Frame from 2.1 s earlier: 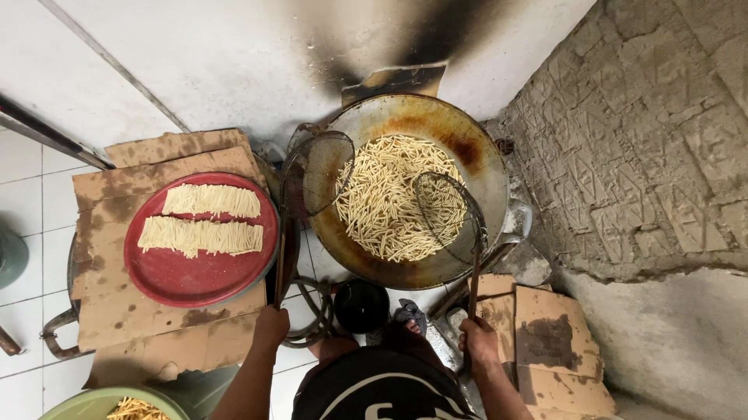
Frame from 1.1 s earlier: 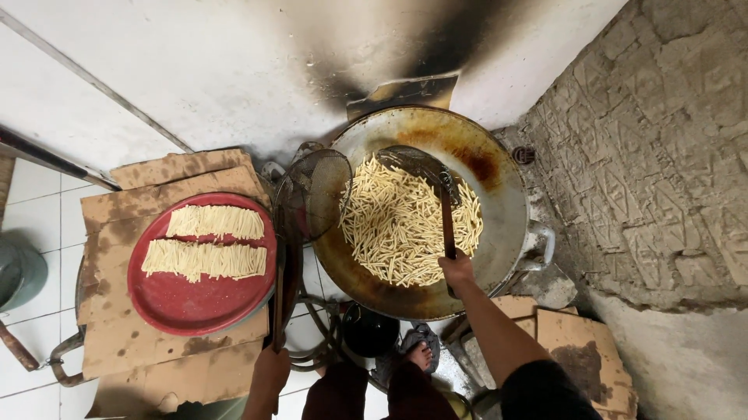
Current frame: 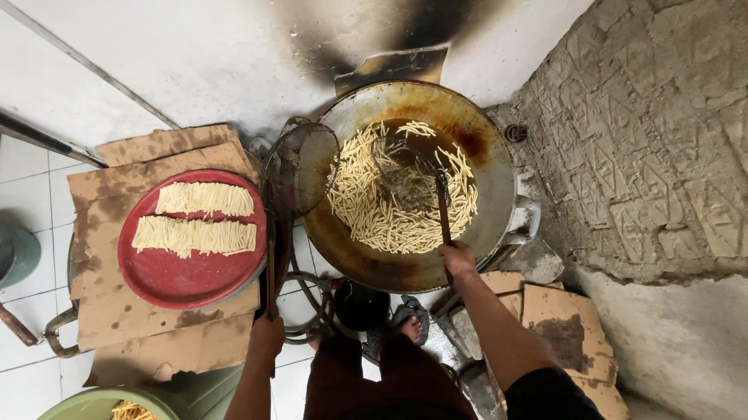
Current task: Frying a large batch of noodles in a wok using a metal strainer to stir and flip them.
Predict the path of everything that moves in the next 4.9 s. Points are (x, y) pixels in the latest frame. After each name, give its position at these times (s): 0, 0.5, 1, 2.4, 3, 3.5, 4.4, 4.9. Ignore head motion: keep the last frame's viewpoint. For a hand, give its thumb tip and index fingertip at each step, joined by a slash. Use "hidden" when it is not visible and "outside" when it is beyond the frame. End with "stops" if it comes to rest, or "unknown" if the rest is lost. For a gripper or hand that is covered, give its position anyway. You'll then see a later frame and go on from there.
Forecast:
fine-mesh strainer with wooden handle: (299, 177) (300, 178) (299, 178) (284, 181) stops
wire spider strainer with wooden handle: (414, 178) (452, 155) (441, 199) (428, 190) (429, 216) (405, 206) (451, 212) (401, 221)
batch of frying noodles: (399, 194) (395, 203) (396, 198) (389, 197) (389, 202) (385, 204) (390, 200) (383, 209)
left hand: (276, 322)/(275, 318) (278, 323)/(279, 319) (275, 322)/(278, 319) (257, 317)/(261, 324) (256, 324)/(264, 326) (254, 324)/(263, 325) (255, 319)/(259, 327) (252, 322)/(258, 329)
right hand: (440, 254)/(439, 249) (466, 249)/(478, 237) (459, 304)/(466, 289) (428, 288)/(431, 283) (428, 293)/(437, 291) (417, 309)/(431, 293) (451, 301)/(467, 296) (403, 349)/(427, 324)

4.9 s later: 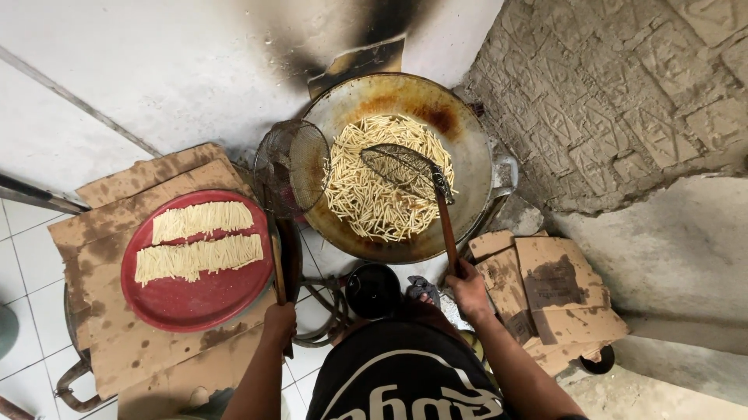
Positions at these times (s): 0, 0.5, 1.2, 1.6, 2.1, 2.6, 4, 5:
fine-mesh strainer with wooden handle: (290, 174) (291, 173) (295, 174) (315, 176) (331, 183) (316, 179) (313, 175) (303, 173)
wire spider strainer with wooden handle: (411, 176) (426, 188) (436, 199) (454, 196) stops
left hand: (290, 307)/(296, 313) (288, 309)/(294, 314) (293, 308)/(296, 312) (296, 306)/(293, 304) (297, 311)/(295, 317) (295, 310)/(291, 314) (288, 310)/(285, 312) (278, 317)/(278, 316)
right hand: (441, 283)/(454, 263) (464, 318)/(468, 313) (477, 324)/(476, 322) (491, 331)/(489, 324) (490, 327)/(492, 329) (491, 328)/(490, 324) (484, 325)/(488, 332) (483, 324)/(490, 335)

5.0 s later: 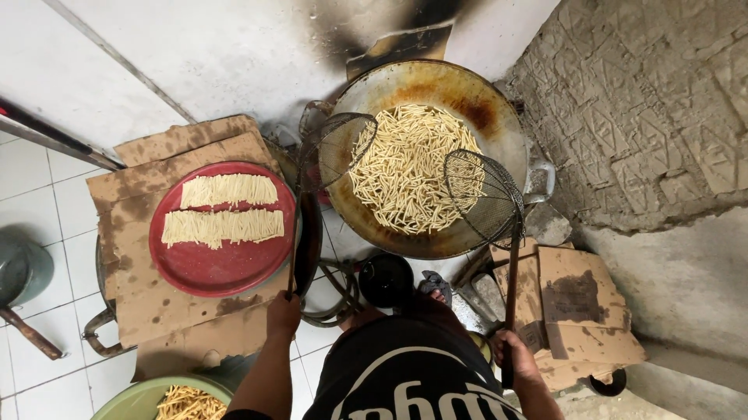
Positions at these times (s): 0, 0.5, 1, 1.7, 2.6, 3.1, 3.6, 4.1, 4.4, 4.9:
fine-mesh strainer with wooden handle: (333, 156) (344, 158) (345, 158) (344, 157) (334, 153) (334, 153) (318, 151) (330, 152) stops
left hand: (294, 297)/(294, 295) (296, 288)/(296, 289) (294, 289)/(295, 292) (297, 287)/(295, 292) (306, 273)/(302, 289) (298, 268)/(302, 288) (298, 273)/(295, 274) (296, 267)/(300, 287) stops

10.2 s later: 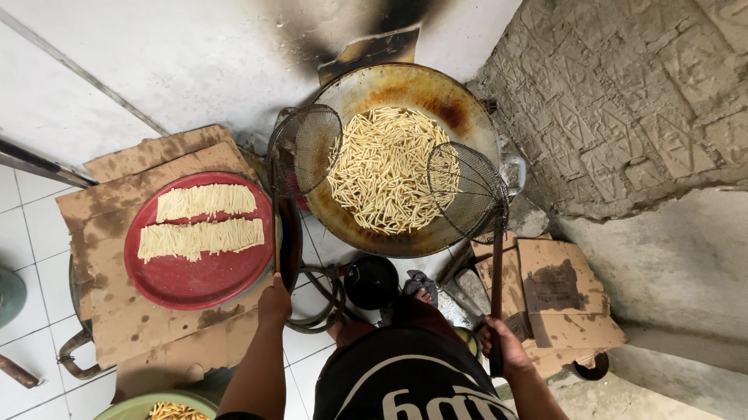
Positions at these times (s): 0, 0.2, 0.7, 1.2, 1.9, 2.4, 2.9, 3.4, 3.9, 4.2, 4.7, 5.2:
wire spider strainer with wooden handle: (470, 191) (470, 191) (470, 191) (470, 190) (470, 191) (471, 191) (467, 188) (467, 108) (424, 124) (436, 125) (444, 113) (466, 114)
right hand: (485, 317)/(488, 325) (485, 317)/(491, 327) (485, 317)/(490, 326) (484, 316)/(491, 329) (485, 316)/(492, 327) (486, 316)/(491, 329) (486, 321)/(489, 322) (480, 204)/(493, 191) (441, 201)/(453, 194) (473, 217)/(482, 200) (461, 189)/(469, 180) (485, 198)/(496, 191)

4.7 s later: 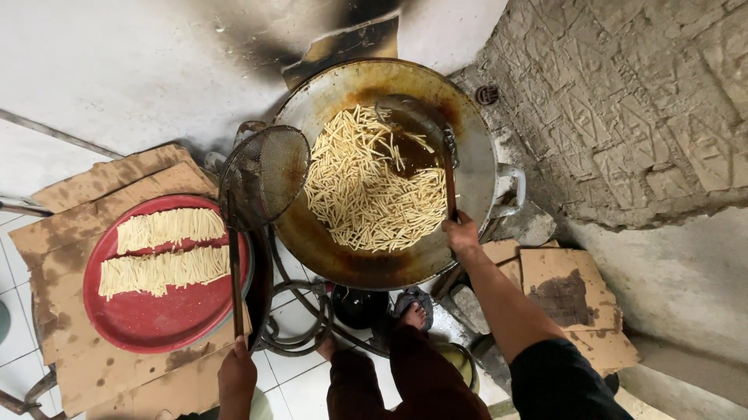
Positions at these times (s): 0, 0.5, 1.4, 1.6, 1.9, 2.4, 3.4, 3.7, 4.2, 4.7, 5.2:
fine-mesh strainer with wooden handle: (262, 183) (259, 185) (254, 181) (239, 168) (206, 165) (213, 189) (225, 173) (231, 170) (246, 166) (276, 161) (286, 158)
wire spider strainer with wooden handle: (421, 133) (446, 138) (371, 197) (349, 185) (322, 175) (314, 192) (305, 229) (320, 231) (355, 180) (364, 190) (406, 126)
batch of frying noodles: (368, 187) (365, 196) (347, 180) (334, 170) (323, 180) (316, 205) (325, 199) (342, 191) (357, 177) (360, 190) (367, 178)
left hand: (236, 337)/(247, 352) (237, 338)/(250, 354) (245, 341)/(252, 353) (233, 341)/(243, 349) (221, 338)/(230, 344) (227, 343)/(236, 350) (232, 324)/(237, 330) (235, 322)/(239, 327) (261, 311)/(259, 316) (292, 289)/(290, 298) (298, 289)/(296, 298)
right hand: (442, 227)/(453, 212) (469, 241)/(483, 230) (356, 279)/(356, 286) (332, 279)/(333, 287) (348, 294)/(358, 283) (351, 330)/(356, 317) (358, 375)/(369, 339) (368, 357)/(365, 325) (389, 302)/(395, 273) (433, 318)/(434, 282) (447, 239)/(451, 209)

